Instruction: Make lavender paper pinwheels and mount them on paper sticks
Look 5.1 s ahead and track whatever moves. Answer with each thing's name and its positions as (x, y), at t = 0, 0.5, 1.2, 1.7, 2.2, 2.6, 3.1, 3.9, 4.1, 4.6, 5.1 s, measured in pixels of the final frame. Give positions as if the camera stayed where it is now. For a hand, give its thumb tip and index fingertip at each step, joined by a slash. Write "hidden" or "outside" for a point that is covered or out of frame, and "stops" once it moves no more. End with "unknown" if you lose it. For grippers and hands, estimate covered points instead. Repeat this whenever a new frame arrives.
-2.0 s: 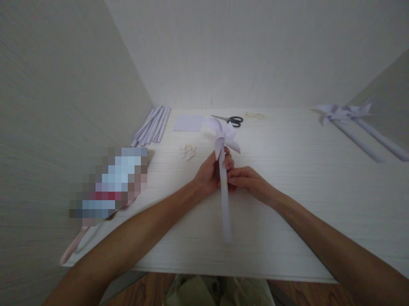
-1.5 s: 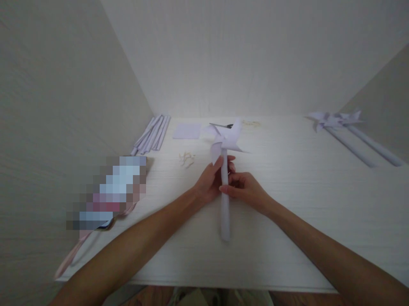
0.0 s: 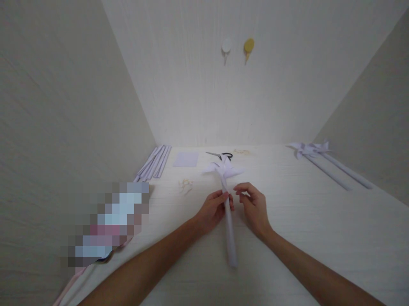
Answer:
left hand: (231, 193)/(232, 197) (231, 192)/(234, 198) (230, 191)/(234, 197) (229, 192)/(233, 198) (228, 191)/(233, 198) (228, 192)/(233, 199) (232, 195)/(237, 204) (236, 198)/(240, 207) (236, 198)/(240, 207) stops
right hand: (243, 197)/(236, 189) (248, 194)/(243, 179) (246, 196)/(243, 177) (246, 196)/(245, 183) (246, 195)/(243, 181) (250, 192)/(252, 189) (250, 177)/(247, 179) (248, 177)/(245, 179) (248, 177)/(246, 178) stops

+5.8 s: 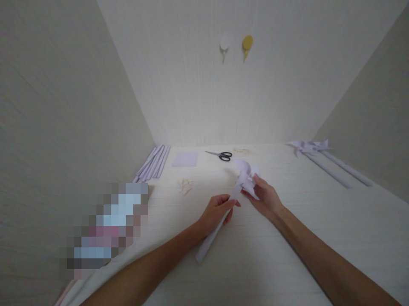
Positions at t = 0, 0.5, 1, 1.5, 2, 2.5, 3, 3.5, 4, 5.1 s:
lavender paper pinwheel on a stick: (233, 200) (233, 200) (232, 201) (233, 201) (233, 201) (208, 183) (207, 184) (275, 149) (304, 159) (300, 161)
left hand: (236, 199)/(240, 206) (236, 200)/(239, 207) (236, 201)/(239, 208) (237, 202)/(240, 209) (236, 199)/(239, 208) (215, 184)/(216, 191) (215, 184)/(214, 190) (220, 191)/(218, 187) (222, 194)/(221, 191) (226, 193)/(222, 197)
right hand: (252, 175)/(247, 177) (250, 175)/(244, 180) (248, 179)/(246, 179) (248, 179)/(249, 184) (254, 172)/(246, 176) (231, 192)/(237, 196) (221, 205)/(225, 201) (287, 162)/(286, 161) (308, 169)/(308, 168) (282, 149)/(281, 150)

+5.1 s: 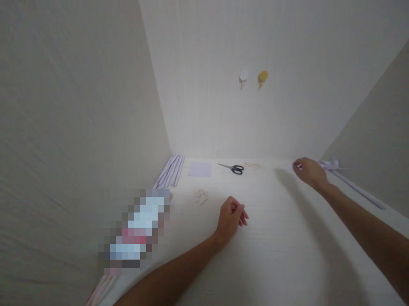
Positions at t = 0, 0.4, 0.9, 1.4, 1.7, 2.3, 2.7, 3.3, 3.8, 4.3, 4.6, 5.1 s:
left hand: (244, 204)/(241, 208) (246, 210)/(244, 214) (244, 216)/(247, 211) (245, 216)/(248, 210) (245, 217)/(249, 211) (244, 219)/(249, 214) (244, 218)/(249, 213) stops
right hand: (294, 166)/(293, 167) (216, 170)/(217, 169) (205, 175)/(209, 175) stops

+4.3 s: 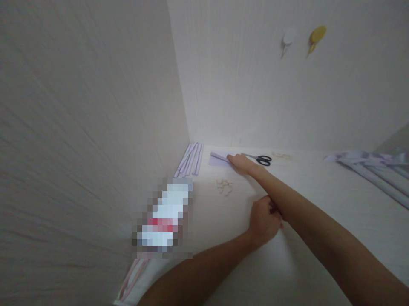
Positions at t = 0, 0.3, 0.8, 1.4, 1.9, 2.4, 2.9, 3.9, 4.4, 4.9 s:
lavender paper square: (222, 156) (222, 156) (222, 156) (222, 155) (222, 153) (225, 151) (251, 138) (278, 186) stops
left hand: (278, 215)/(284, 209) (277, 215)/(283, 209) (278, 215)/(283, 207) (277, 215)/(282, 207) (276, 215)/(282, 208) (278, 216)/(282, 209) (282, 208)/(279, 212) (276, 198)/(271, 204) (278, 199)/(274, 206) (278, 202)/(276, 208)
right hand: (231, 161)/(229, 161) (233, 161)/(231, 161) (234, 160)/(231, 159) (232, 159)/(232, 160) (230, 158)/(233, 160) (232, 157)/(233, 160) (259, 145)/(260, 151) (297, 204)/(292, 204) (294, 204)/(294, 207) (294, 204)/(293, 208)

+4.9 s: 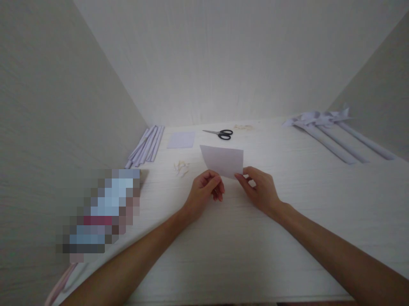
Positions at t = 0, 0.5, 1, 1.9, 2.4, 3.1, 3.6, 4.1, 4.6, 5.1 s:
lavender paper square: (224, 161) (224, 161) (223, 161) (222, 162) (220, 174) (221, 179) (228, 194) (227, 173) (228, 169) (223, 169)
left hand: (220, 176)/(219, 183) (223, 179)/(223, 186) (225, 182)/(225, 188) (226, 183)/(225, 189) (210, 170)/(218, 172) (210, 170)/(212, 173) (219, 177)/(218, 178) (225, 192)/(221, 166) (217, 178)/(221, 173) (212, 171)/(214, 170)
right hand: (237, 176)/(238, 179) (237, 176)/(238, 179) (237, 175)/(239, 179) (236, 176)/(239, 179) (243, 177)/(235, 177) (242, 175)/(233, 166) (241, 191)/(234, 184) (241, 178)/(238, 166) (243, 181)/(240, 171) (241, 180)/(244, 182)

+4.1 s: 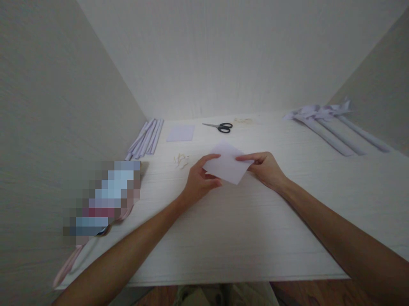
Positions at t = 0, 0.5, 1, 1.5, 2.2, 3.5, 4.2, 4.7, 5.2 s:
lavender paper square: (227, 163) (228, 159) (223, 159) (231, 177) (221, 173) (233, 192) (233, 194) (234, 194) (231, 179)
left hand: (224, 181)/(221, 156) (217, 168)/(221, 164) (212, 162)/(213, 161) (221, 171)/(219, 163) (221, 166)/(220, 164) (232, 192)/(223, 196) (233, 193)/(223, 196) (234, 195)/(224, 198) (219, 172)/(213, 176)
right hand: (240, 168)/(237, 158) (242, 171)/(239, 161) (240, 171)/(243, 173) (235, 175)/(235, 177) (221, 186)/(220, 186) (238, 171)/(239, 174) (240, 171)/(241, 173) (241, 171)/(244, 175) (248, 156)/(250, 160)

